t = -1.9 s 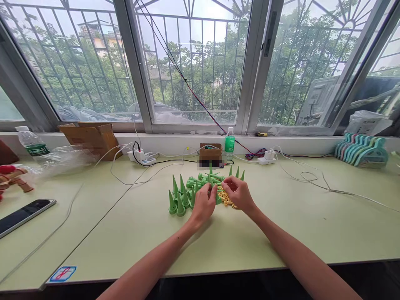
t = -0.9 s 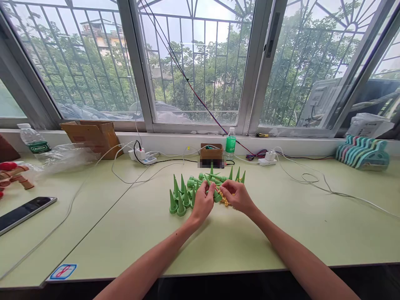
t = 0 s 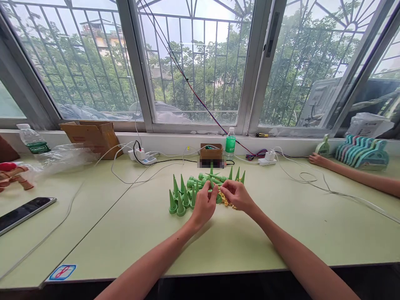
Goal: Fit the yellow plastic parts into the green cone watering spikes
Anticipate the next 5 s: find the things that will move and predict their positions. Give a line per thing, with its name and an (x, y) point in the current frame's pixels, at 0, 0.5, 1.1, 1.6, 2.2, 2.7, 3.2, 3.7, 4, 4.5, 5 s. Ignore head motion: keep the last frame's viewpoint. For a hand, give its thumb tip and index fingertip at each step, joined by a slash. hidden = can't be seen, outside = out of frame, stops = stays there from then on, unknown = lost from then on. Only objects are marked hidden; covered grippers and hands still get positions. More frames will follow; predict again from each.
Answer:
right hand: (219, 188)/(223, 194) (219, 188)/(224, 194) (219, 189)/(223, 194) (219, 189)/(222, 195) (218, 190)/(224, 196) (219, 186)/(221, 190) (220, 187)/(222, 192) (220, 186)/(225, 195) (219, 186)/(225, 196) (218, 186)/(225, 198) (217, 189)/(225, 202)

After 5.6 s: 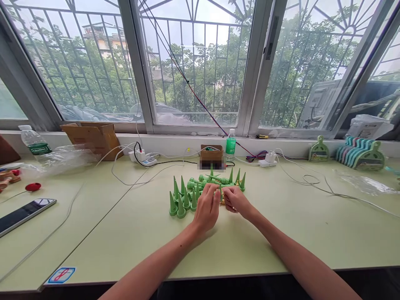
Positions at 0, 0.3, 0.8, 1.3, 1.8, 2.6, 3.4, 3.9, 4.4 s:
green cone watering spike: (220, 191) (219, 190) (220, 196) (223, 199) (221, 189) (216, 193) (218, 185) (221, 188) (222, 184)
left hand: (217, 192)/(222, 194) (214, 185)/(214, 197) (218, 186)/(216, 199) (222, 191)/(218, 198) (224, 193)/(219, 198) (216, 184)/(216, 196) (223, 191)/(221, 193) (224, 193)/(225, 192) (219, 186)/(221, 200)
right hand: (221, 190)/(231, 198) (223, 184)/(229, 196) (223, 184)/(228, 196) (224, 183)/(230, 196) (225, 184)/(232, 196) (221, 187)/(226, 199) (222, 185)/(228, 197) (224, 185)/(229, 198) (229, 180)/(232, 191)

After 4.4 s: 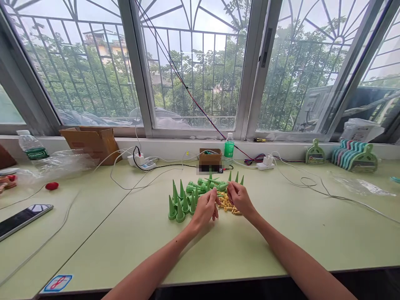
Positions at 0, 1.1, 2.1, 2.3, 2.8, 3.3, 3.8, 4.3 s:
green cone watering spike: (221, 187) (223, 202) (217, 189) (217, 192) (218, 193) (220, 196) (218, 191) (218, 191)
left hand: (218, 189)/(220, 203) (226, 199)/(219, 205) (213, 187)/(220, 209) (213, 187)/(221, 210) (215, 188)/(223, 209) (217, 190)/(222, 206) (225, 199)/(222, 199) (222, 196)/(220, 193)
right hand: (227, 183)/(231, 195) (223, 188)/(229, 200) stops

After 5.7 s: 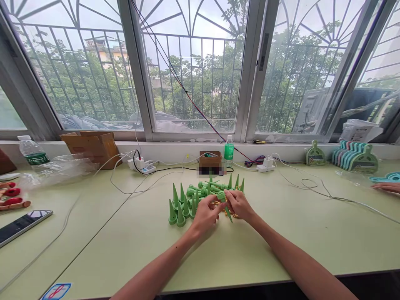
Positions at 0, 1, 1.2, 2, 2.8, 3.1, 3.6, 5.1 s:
green cone watering spike: (224, 203) (222, 195) (222, 197) (220, 193) (221, 195) (223, 198) (224, 202) (222, 196)
left hand: (227, 203)/(223, 206) (216, 190)/(221, 205) (218, 191)/(224, 212) (226, 201)/(224, 199) (221, 193)/(223, 212) (223, 195)/(224, 207) (229, 205)/(222, 202) (224, 196)/(222, 205)

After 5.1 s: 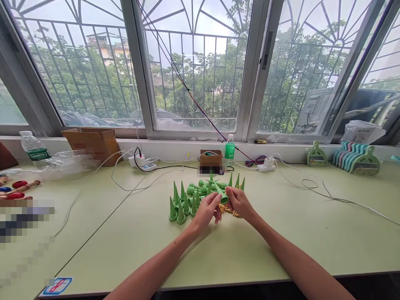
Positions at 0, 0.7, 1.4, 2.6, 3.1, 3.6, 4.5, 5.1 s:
left hand: (224, 195)/(222, 203) (227, 202)/(229, 195) (222, 192)/(226, 208) (229, 205)/(222, 206) (225, 201)/(224, 199) (218, 189)/(220, 203) (227, 199)/(223, 199) (225, 197)/(222, 194)

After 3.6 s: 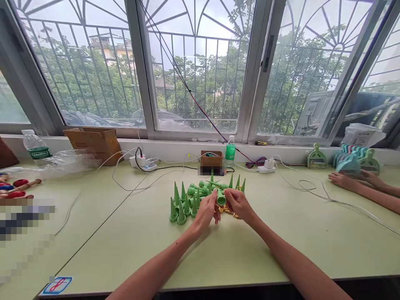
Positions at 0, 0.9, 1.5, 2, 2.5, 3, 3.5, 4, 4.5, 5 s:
left hand: (219, 190)/(220, 204) (227, 200)/(224, 200) (225, 198)/(223, 195) (223, 194)/(225, 206) (226, 198)/(222, 203) (228, 205)/(226, 199) (225, 201)/(224, 194) (219, 191)/(220, 204) (222, 193)/(222, 201) (228, 203)/(225, 198)

